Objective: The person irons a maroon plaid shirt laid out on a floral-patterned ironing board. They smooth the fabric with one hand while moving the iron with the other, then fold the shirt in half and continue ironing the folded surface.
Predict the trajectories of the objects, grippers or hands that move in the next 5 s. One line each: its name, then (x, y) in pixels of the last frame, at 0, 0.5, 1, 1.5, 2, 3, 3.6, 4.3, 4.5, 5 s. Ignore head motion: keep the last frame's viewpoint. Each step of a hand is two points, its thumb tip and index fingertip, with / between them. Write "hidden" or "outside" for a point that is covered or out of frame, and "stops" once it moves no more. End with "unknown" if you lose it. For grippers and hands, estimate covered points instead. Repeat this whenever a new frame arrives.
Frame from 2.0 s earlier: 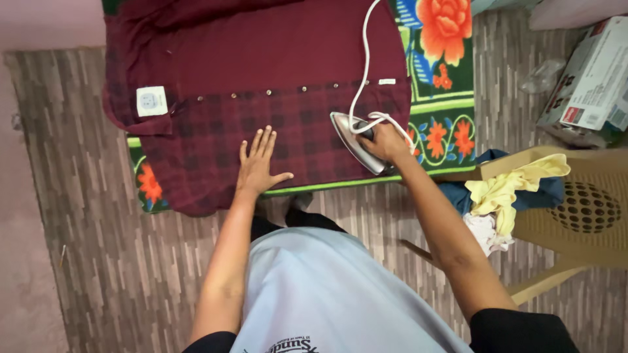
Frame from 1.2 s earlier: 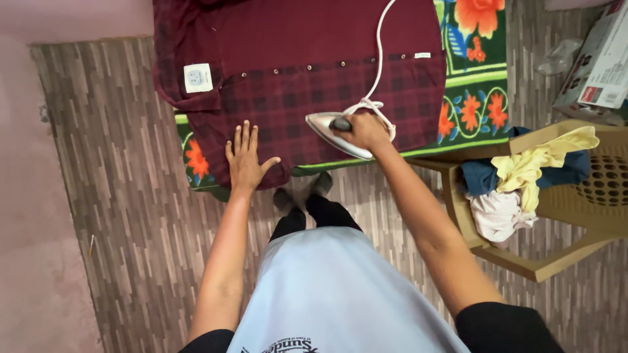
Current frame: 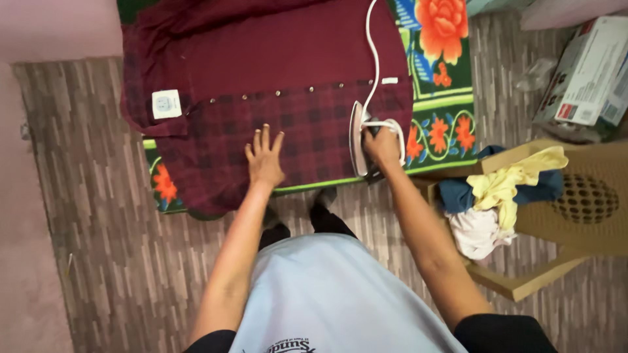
electric iron with white cord: (365, 140) (361, 125) (383, 139) (390, 138) (397, 142) (405, 156) (371, 177) (323, 177) (322, 155) (299, 162)
left hand: (279, 172)/(279, 133) (306, 175)/(301, 129) (308, 185)/(298, 128) (331, 177)/(297, 129) (344, 165)/(294, 130) (338, 190)/(314, 154) (289, 194)/(251, 162) (265, 193)/(231, 172) (263, 194)/(226, 173) (258, 192)/(224, 170)
right hand: (362, 128)/(375, 129) (359, 112)/(369, 111) (383, 126)/(396, 127) (392, 125)/(406, 127) (399, 128)/(413, 130) (401, 154)/(408, 146) (374, 187)/(378, 177) (324, 181)/(326, 172) (315, 151)/(328, 143) (294, 164)/(302, 152)

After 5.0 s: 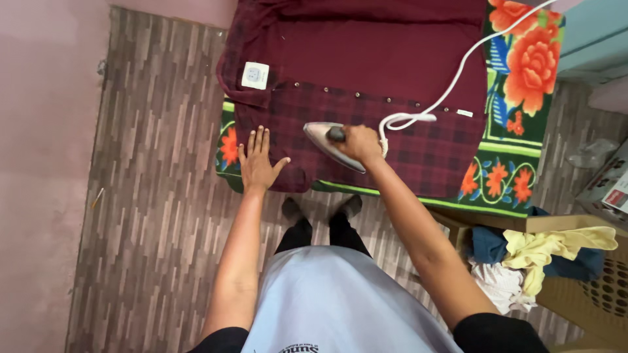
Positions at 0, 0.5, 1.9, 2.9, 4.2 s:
electric iron with white cord: (336, 143) (343, 138) (311, 144) (312, 144) (264, 118)
left hand: (289, 159)/(265, 128) (278, 151)/(266, 126) (267, 146)/(260, 152) (255, 119)/(250, 111) (261, 164)/(257, 165)
right hand: (332, 143)/(341, 135) (338, 133)/(353, 128) (305, 146)/(317, 138) (304, 145)/(317, 139) (256, 113)/(272, 108)

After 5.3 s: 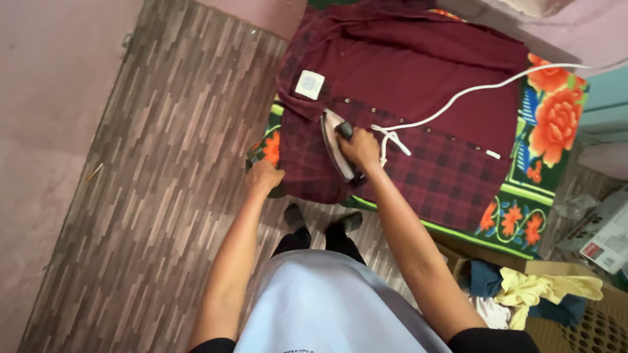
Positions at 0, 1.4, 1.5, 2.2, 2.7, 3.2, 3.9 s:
electric iron with white cord: (341, 144) (392, 167) (400, 164) (417, 169) (422, 166) (436, 177) (441, 162)
left hand: (283, 173)/(272, 171) (328, 160)/(340, 131) (331, 161)/(342, 133) (349, 165)/(365, 136) (374, 187)/(366, 137) (370, 177)/(386, 143) (369, 177)/(387, 140)
right hand: (337, 135)/(351, 136) (392, 156)/(406, 163) (401, 151)/(416, 157) (420, 158)/(428, 163) (426, 154)/(436, 158) (439, 166)/(445, 172) (446, 150)/(454, 157)

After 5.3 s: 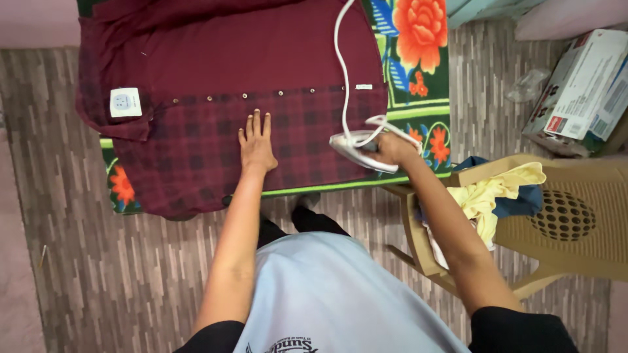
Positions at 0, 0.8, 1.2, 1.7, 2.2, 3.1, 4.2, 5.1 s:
electric iron with white cord: (365, 151) (279, 153) (280, 110) (275, 131) (254, 107) (221, 126) (254, 128) (350, 125)
left hand: (270, 161)/(266, 112) (230, 170)/(207, 128) (227, 170)/(200, 122) (231, 168)/(214, 106) (236, 169)/(199, 109) (195, 132)/(169, 98) (202, 122)/(163, 106) (274, 142)/(247, 111)
right hand: (361, 155)/(358, 140) (279, 154)/(287, 144) (275, 97)/(292, 98) (273, 120)/(291, 125) (251, 92)/(270, 96) (218, 118)/(235, 117) (251, 119)/(270, 119) (349, 114)/(363, 119)

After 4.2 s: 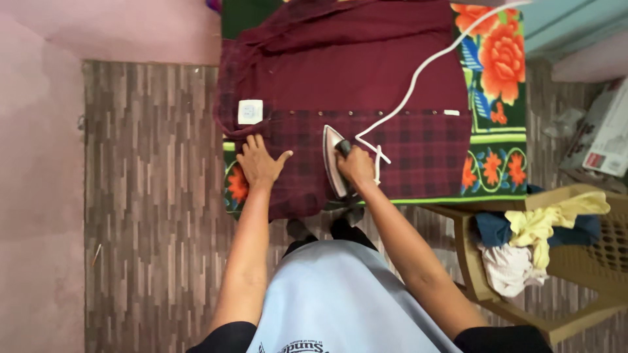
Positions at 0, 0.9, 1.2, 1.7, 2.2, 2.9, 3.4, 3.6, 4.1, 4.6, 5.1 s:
electric iron with white cord: (339, 161) (432, 165) (451, 166) (489, 153) (525, 77) (517, 101) stops
left hand: (290, 152)/(255, 134) (352, 174)/(331, 143) (368, 170)/(345, 140) (383, 164)/(363, 133) (379, 167)/(359, 136) (454, 109)/(440, 113) (529, 77)/(522, 79) (599, 85)/(582, 82) (532, 142)/(518, 133) (402, 120)/(394, 119) (315, 78)/(310, 69)
right hand: (336, 152)/(351, 152) (428, 153)/(440, 158) (445, 155)/(454, 159) (491, 136)/(489, 149) (523, 84)/(525, 79) (497, 119)/(503, 118) (539, 118)/(576, 113) (565, 115)/(569, 116) (542, 116)/(543, 120) (486, 136)/(494, 134) (377, 78)/(383, 74)

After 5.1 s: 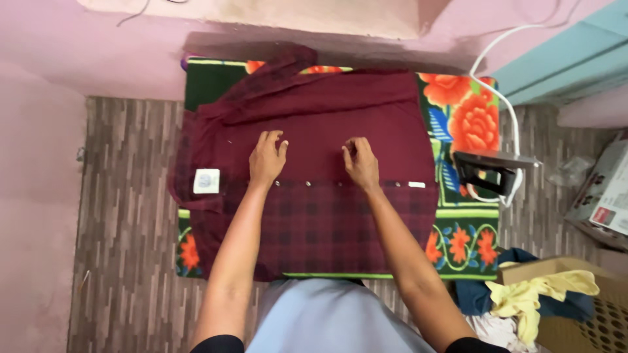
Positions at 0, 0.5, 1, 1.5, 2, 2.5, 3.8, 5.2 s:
maroon plaid shirt: (304, 177) (304, 177) (303, 175) (298, 173) (305, 187) (307, 195) (309, 196) (305, 188)
left hand: (285, 144)/(280, 134) (259, 103)/(262, 86) (263, 104)/(267, 91) (243, 148)/(247, 139) (237, 191)/(238, 179) (233, 199)/(225, 175) (210, 173)/(194, 181) (250, 134)/(250, 119)
right hand: (345, 147)/(349, 144) (318, 97)/(316, 82) (323, 84)/(320, 80) (339, 149)/(341, 136) (397, 174)/(394, 164) (422, 190)/(423, 179) (256, 158)/(247, 146) (331, 113)/(327, 106)

